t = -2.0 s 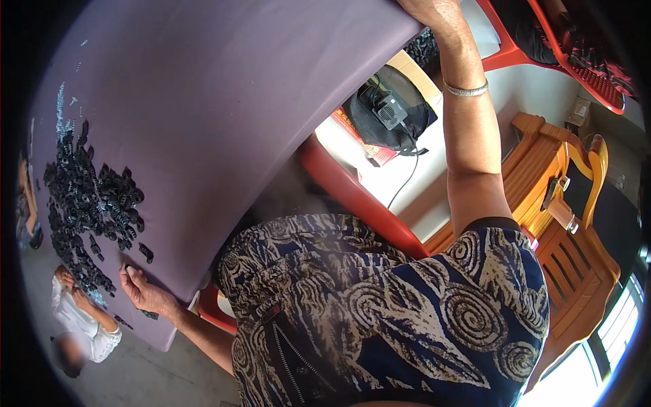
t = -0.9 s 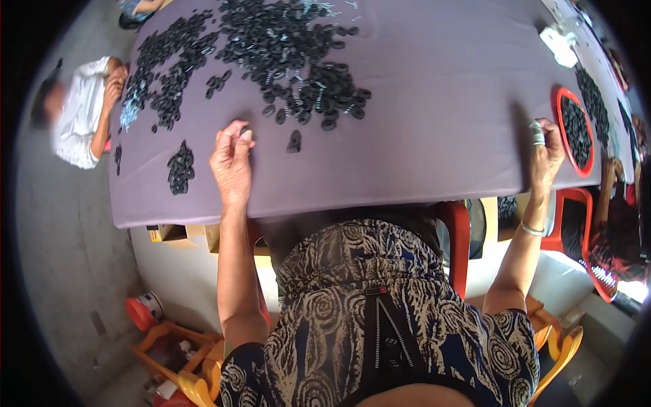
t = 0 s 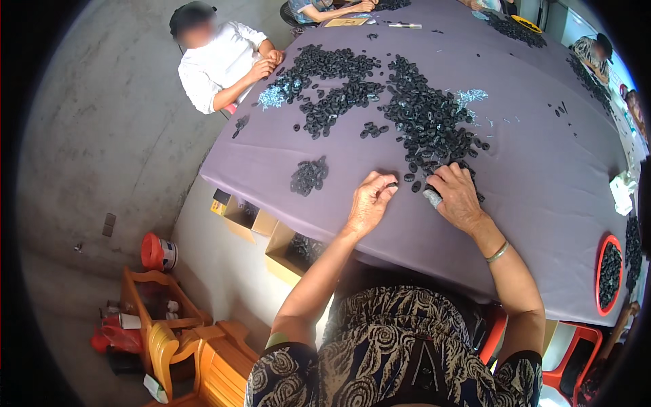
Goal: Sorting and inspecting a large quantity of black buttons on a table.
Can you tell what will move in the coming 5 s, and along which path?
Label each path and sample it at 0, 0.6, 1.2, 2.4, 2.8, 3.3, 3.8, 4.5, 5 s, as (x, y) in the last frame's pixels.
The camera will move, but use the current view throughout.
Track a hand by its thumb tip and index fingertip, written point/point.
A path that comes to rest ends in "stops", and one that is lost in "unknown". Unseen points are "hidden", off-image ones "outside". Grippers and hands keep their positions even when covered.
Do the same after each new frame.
black oval button: (392, 184) (393, 186) (393, 186) (387, 182) (388, 184) (388, 185) (387, 184) (389, 182) (422, 200)
left hand: (393, 189)/(394, 181) (394, 190)/(395, 183) (394, 190)/(395, 183) (389, 185)/(389, 180) (391, 188)/(390, 183) (390, 188)/(389, 182) (390, 188)/(389, 182) (390, 188)/(389, 179) (419, 204)/(422, 195)
right hand: (433, 193)/(431, 183) (442, 196)/(435, 182) (439, 194)/(437, 180) (412, 209)/(414, 187) (428, 203)/(430, 187) (471, 183)/(463, 164) (466, 183)/(457, 171) (454, 208)/(451, 204) (439, 188)/(440, 189)

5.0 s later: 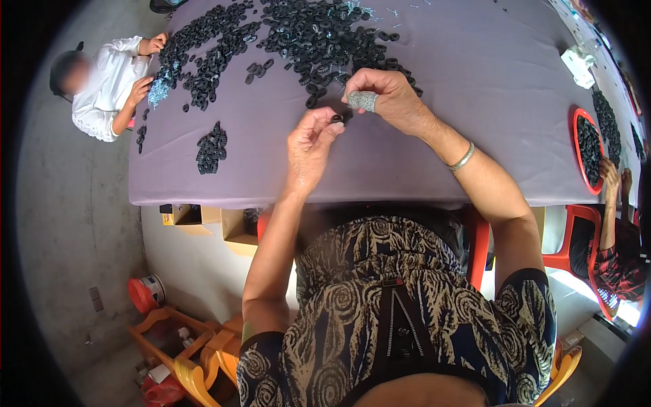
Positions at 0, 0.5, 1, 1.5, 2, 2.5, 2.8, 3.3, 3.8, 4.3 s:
black oval button: (337, 119) (348, 110) (346, 111) (339, 109) (320, 103) (323, 102) stops
left hand: (336, 125)/(335, 114) (348, 111)/(347, 100) (345, 114)/(346, 106) (341, 112)/(339, 103) (324, 104)/(318, 99) (326, 104)/(320, 101) (325, 104)/(320, 101) (328, 107)/(321, 102) stops
right hand: (350, 99)/(351, 99) (348, 99)/(349, 100) (347, 104)/(350, 101) (354, 111)/(349, 100) (361, 111)/(352, 99) (357, 96)/(357, 73) (356, 107)/(355, 91) (382, 78)/(367, 68) (372, 90)/(363, 85) (364, 97)/(350, 89)

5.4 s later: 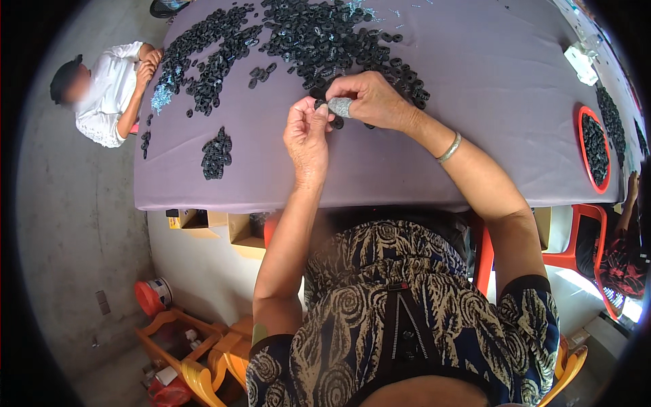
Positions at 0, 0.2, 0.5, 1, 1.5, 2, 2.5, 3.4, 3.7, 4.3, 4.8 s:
black oval button: (319, 104) (314, 104) (317, 104) (328, 106) (332, 107) (336, 108) (336, 110) (331, 103) (336, 104) (297, 116) (278, 125)
left hand: (322, 106)/(318, 100) (317, 106)/(313, 99) (319, 106)/(315, 98) (331, 108)/(327, 100) (336, 111)/(333, 101) (340, 112)/(337, 102) (340, 113)/(338, 104) (335, 110)/(332, 99) (340, 111)/(339, 96) (298, 123)/(296, 113) (265, 136)/(261, 125)
right hand: (333, 107)/(332, 102) (328, 108)/(324, 107) (333, 101)/(326, 102) (338, 97)/(334, 98) (346, 99)/(346, 99) (347, 102)/(351, 101) (349, 104)/(351, 104) (332, 90)/(351, 114) (336, 92)/(363, 116) (328, 99)/(331, 117) (348, 119)/(335, 115)

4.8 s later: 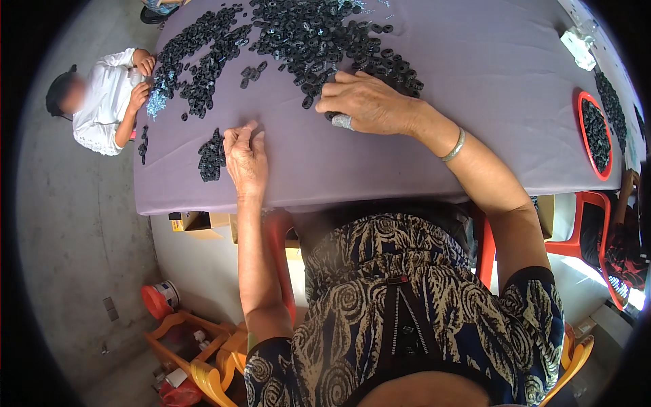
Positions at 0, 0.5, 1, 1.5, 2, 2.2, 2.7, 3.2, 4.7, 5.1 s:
black oval button: (272, 123) (258, 131) stops
black oval button: (332, 115) (329, 115) (327, 109) (323, 110) (318, 108) stops
left hand: (261, 134)/(256, 124) (307, 116)/(301, 102) (323, 118)/(315, 97) (321, 113)/(314, 98) (318, 111)/(317, 102) stops
right hand: (342, 113)/(328, 109) (345, 116)/(326, 113) (337, 112)/(322, 106) (332, 114)/(319, 106) (335, 81)/(332, 70) (350, 68)/(346, 62) (346, 100)/(341, 94) (336, 95)/(337, 90) (359, 66)/(355, 62) (371, 79)/(368, 77)

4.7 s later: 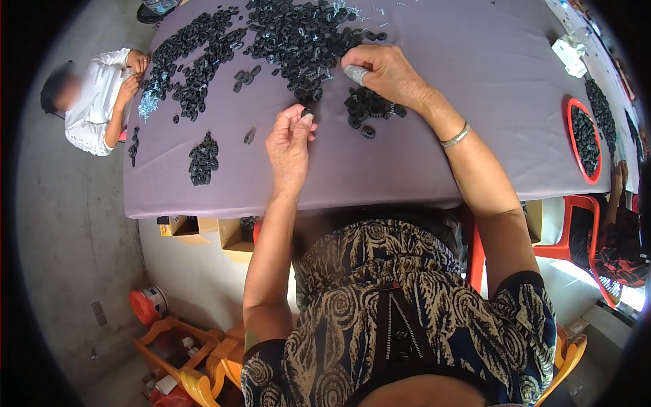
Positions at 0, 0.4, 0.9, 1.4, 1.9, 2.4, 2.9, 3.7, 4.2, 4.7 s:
left hand: (307, 116)/(304, 107) (311, 117)/(308, 109) (312, 116)/(309, 108) (312, 117)/(309, 110) (314, 117)/(311, 110) (314, 117)/(311, 109) (314, 117)/(311, 106) (314, 120)/(314, 109) (316, 121)/(317, 112) (314, 117)/(314, 108)
right hand: (352, 72)/(349, 68) (363, 86)/(360, 83) (348, 80)/(338, 74) (344, 96)/(332, 93) (336, 93)/(327, 88) (330, 101)/(317, 101) (322, 103)/(318, 101) (320, 108)/(318, 104) (323, 113)/(320, 109) (327, 111)/(315, 104)

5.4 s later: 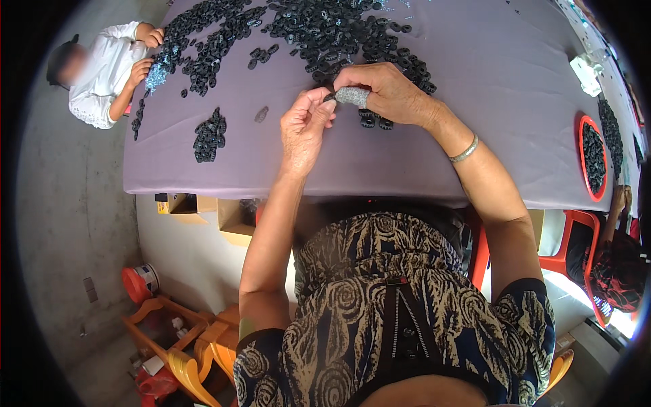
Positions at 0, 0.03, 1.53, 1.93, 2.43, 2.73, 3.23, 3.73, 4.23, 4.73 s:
black oval button: (330, 98) (330, 98) (336, 103) (337, 100) (340, 100) (340, 102) (342, 104) (347, 110) (341, 106) (336, 95)
left hand: (331, 101)/(332, 93) (331, 102)/(332, 93) (339, 108)/(341, 96) (340, 105)/(340, 94) (341, 107)/(341, 94) (341, 107)/(342, 94) (343, 108)/(343, 97) (349, 114)/(352, 106) (344, 111)/(347, 102) (338, 103)/(338, 92)
right hand: (348, 92)/(343, 89) (348, 93)/(344, 89) (356, 98)/(351, 95) (353, 93)/(354, 93) (354, 93)/(357, 91) (352, 95)/(357, 94) (356, 98)/(361, 97) (360, 103)/(366, 102) (356, 101)/(357, 98) (342, 80)/(354, 99)

